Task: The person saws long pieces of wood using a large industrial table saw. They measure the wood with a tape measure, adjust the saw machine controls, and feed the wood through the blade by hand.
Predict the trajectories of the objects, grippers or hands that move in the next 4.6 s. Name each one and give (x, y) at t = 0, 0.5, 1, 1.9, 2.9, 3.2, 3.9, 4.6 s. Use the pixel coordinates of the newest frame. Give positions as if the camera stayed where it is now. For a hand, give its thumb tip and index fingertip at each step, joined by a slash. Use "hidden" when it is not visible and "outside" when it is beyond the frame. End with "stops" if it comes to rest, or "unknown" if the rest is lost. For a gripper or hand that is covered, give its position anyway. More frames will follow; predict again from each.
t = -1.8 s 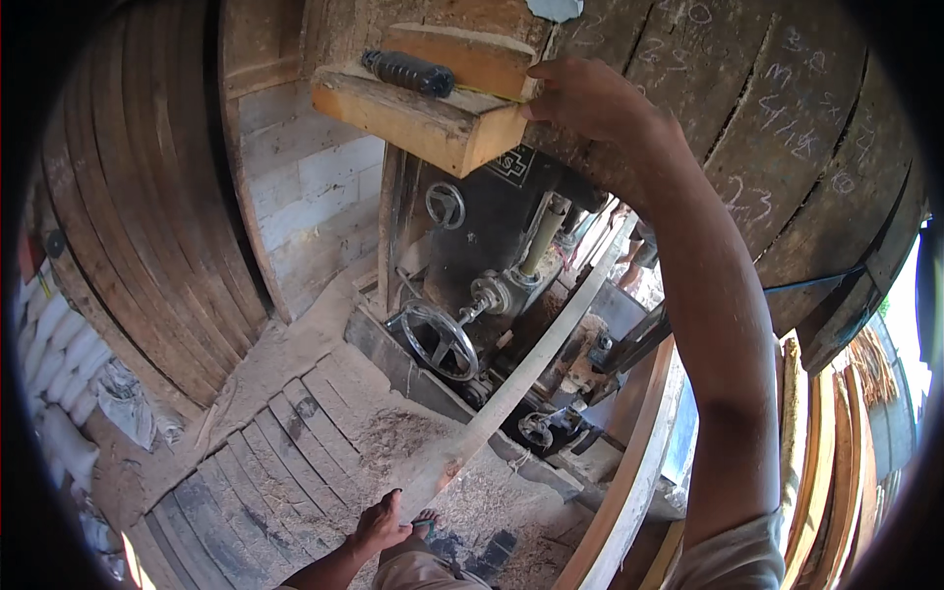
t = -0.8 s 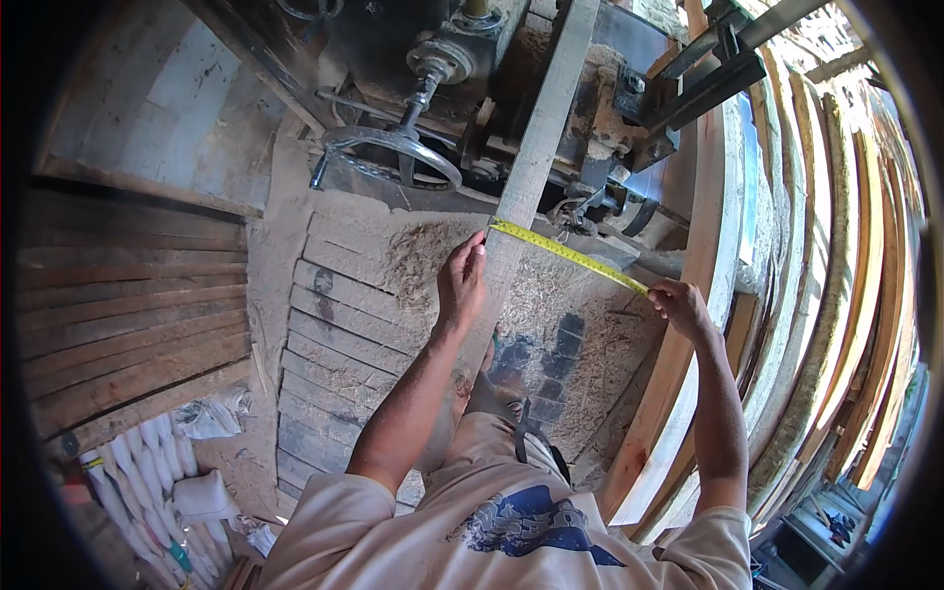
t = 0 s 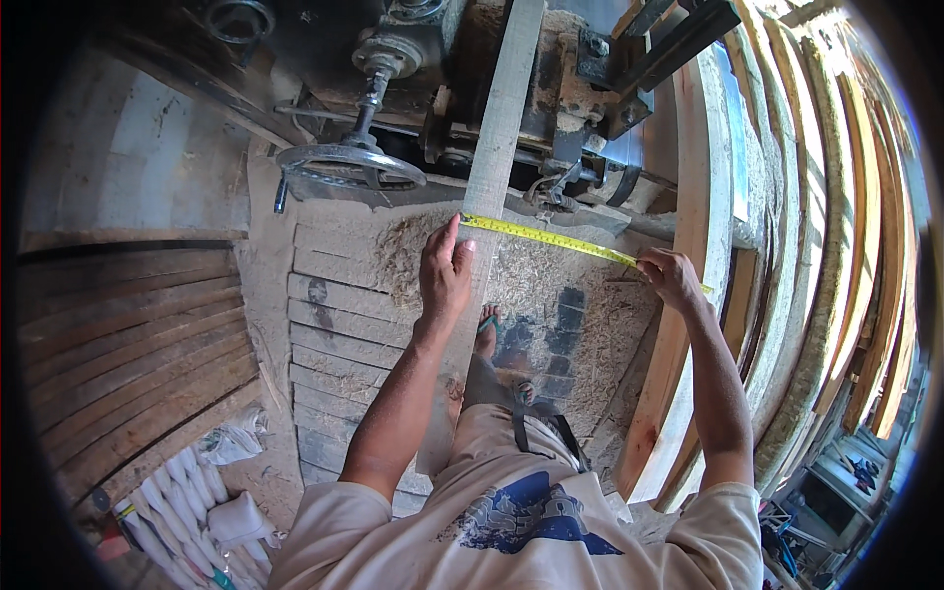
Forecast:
narrow pale wooden plank: (490, 177) (475, 111) (524, 65) hidden hidden hidden hidden hidden
thick pale wooden beam: (699, 229) (699, 229) (699, 229) (675, 268) (678, 228) (678, 228) (678, 228) (613, 309)
small metal fence adjustment handwheel: (550, 190) (550, 190) (550, 190) (550, 190) (558, 192) (532, 192) (555, 213) (559, 239)
left hand: (470, 245)/(452, 216) (461, 370)/(434, 341) (520, 245)/(491, 206) (618, 389)/(609, 391) (585, 169)/(567, 178) (549, 159)/(521, 163) (560, 180)/(545, 155) (532, 469)/(558, 463)

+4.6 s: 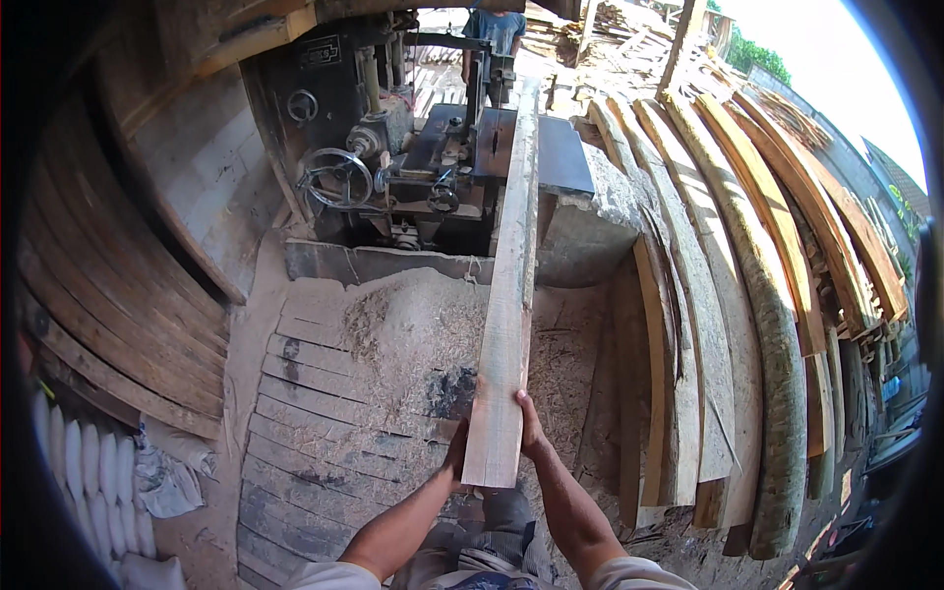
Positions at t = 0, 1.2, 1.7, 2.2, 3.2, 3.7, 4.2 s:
thick pale wooden beam: (512, 273) (484, 456) (481, 428) (483, 414) (496, 333) (501, 282) (504, 249)
right hand: (522, 391)/(498, 392) outside/(492, 574) (480, 582)/(482, 555) (482, 566)/(492, 538) (498, 470)/(508, 453) (507, 382)/(510, 375) (513, 295)/(511, 299)

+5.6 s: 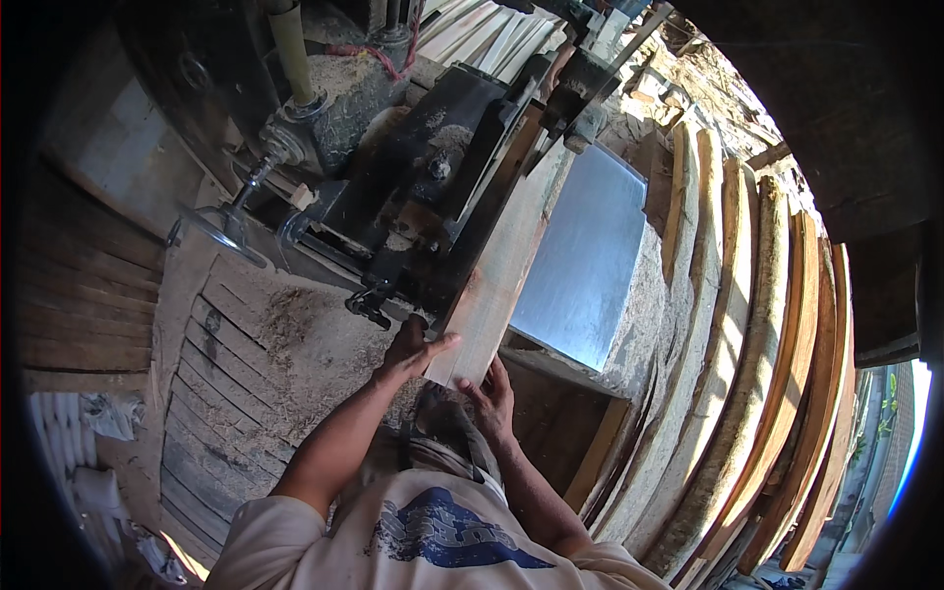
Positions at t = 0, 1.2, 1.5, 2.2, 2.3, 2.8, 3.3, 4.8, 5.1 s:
thick pale wooden beam: (509, 251) (540, 177) (540, 177) (540, 177) (540, 177) (463, 372) (376, 515) (351, 516) (381, 478)
left hand: (455, 341)/(422, 321) (333, 415)/(312, 420) (344, 385)/(319, 379) (384, 389)/(379, 366) (387, 394)/(385, 365) (363, 562)/(378, 532) outside outside outside
right hand: (461, 383)/(489, 351) (523, 354)/(551, 334) (472, 488)/(464, 492) (407, 569)/(399, 566) (404, 578)/(398, 575) outside outside/(355, 578) outside/(326, 573) (348, 571)/(343, 545)

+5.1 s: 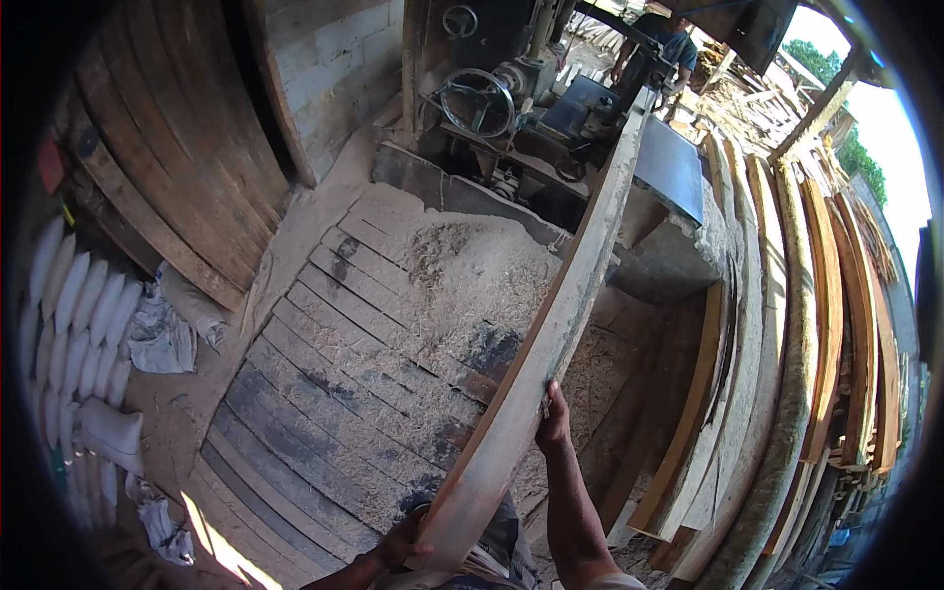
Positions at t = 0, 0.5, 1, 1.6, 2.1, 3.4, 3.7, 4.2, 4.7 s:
thick pale wooden beam: (568, 310) (584, 258) (598, 222) (611, 185) (619, 168) hidden hidden hidden hidden
reddish-brown wooden board: hidden hidden hidden hidden hidden (694, 161) (700, 227) (628, 413) outside
left hand: (431, 549)/(430, 508) (506, 429)/(493, 398) (562, 312)/(548, 295) (593, 180)/(582, 190) (658, 209)/(647, 203) (679, 214)/(648, 192) (639, 319)/(634, 318) (479, 540)/(472, 534) outside
right hand: (556, 384)/(536, 376) (596, 278)/(575, 281) (627, 222)/(610, 227) (615, 222)/(617, 226) (627, 162)/(625, 164) (571, 473)/(572, 469) (549, 549)/(540, 551) (579, 441)/(584, 423) (463, 571)/(482, 554)

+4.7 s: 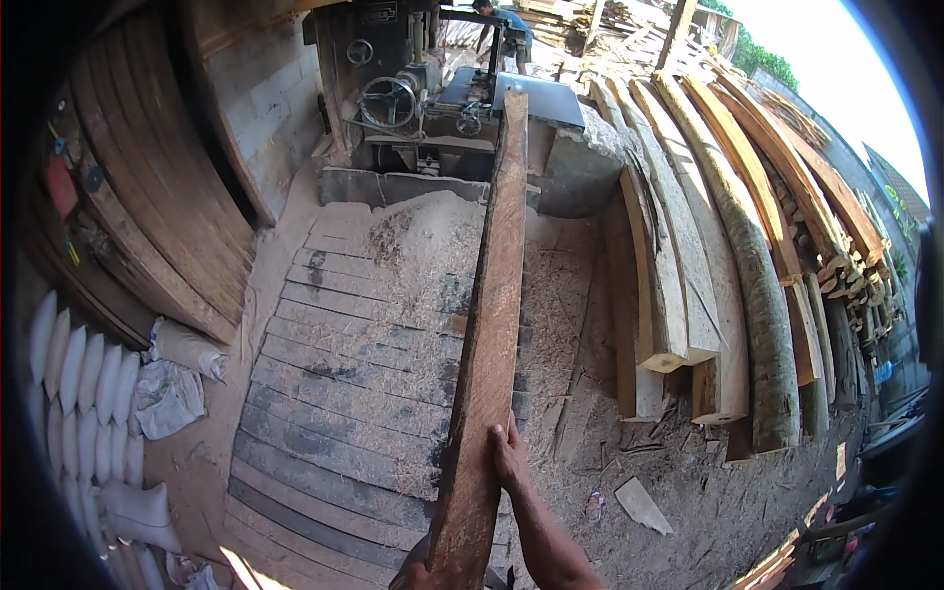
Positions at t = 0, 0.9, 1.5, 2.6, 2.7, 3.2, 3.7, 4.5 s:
reddish-brown wooden board: (494, 317) (497, 161) (510, 98) (508, 54) (508, 54) (508, 54) (520, 91) (489, 158)
left hand: (454, 554)/(451, 548) (462, 429)/(455, 435) (490, 273)/(485, 285) (481, 140)/(473, 138) (484, 137)/(476, 136) (459, 139)/(460, 148) (471, 136)/(443, 138) (478, 255)/(475, 268)
right hand: (497, 426)/(510, 410) (505, 279)/(514, 276) (517, 182)/(524, 186) (517, 144)/(517, 151) (519, 161)/(519, 169) (532, 127)/(544, 126) (523, 215)/(538, 218) (455, 346)/(456, 360)

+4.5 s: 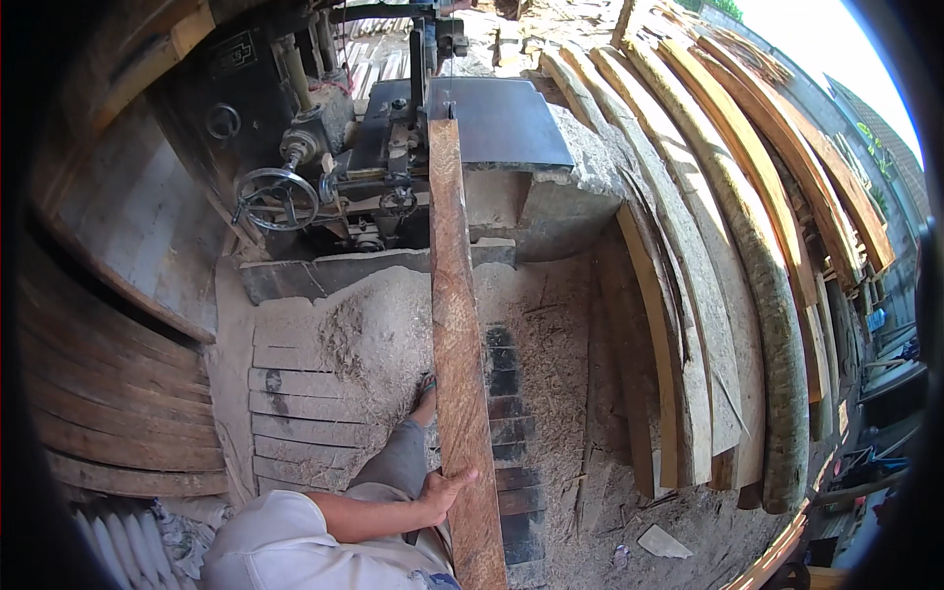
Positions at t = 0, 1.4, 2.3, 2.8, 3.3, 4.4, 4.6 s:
reddish-brown wooden board: (459, 347) (452, 167) (479, 84) (494, 172) (499, 220) (472, 345) (469, 319)
small metal fence adjustment handwheel: (398, 201) (398, 201) (409, 233) (413, 209) (411, 214) (414, 202) (414, 202)
left hand: (474, 474)/(472, 474) (439, 214)/(445, 238) (396, 232)/(404, 231) (408, 208)/(406, 214) (401, 206)/(401, 214) (485, 367)/(485, 381) (483, 345)/(481, 358)
right hand: (473, 553)/(475, 551) (466, 219)/(476, 221) (555, 427)/(553, 431) (484, 203)/(514, 176) (507, 379)/(540, 344) (488, 566)/(485, 563) (493, 548)/(491, 548)

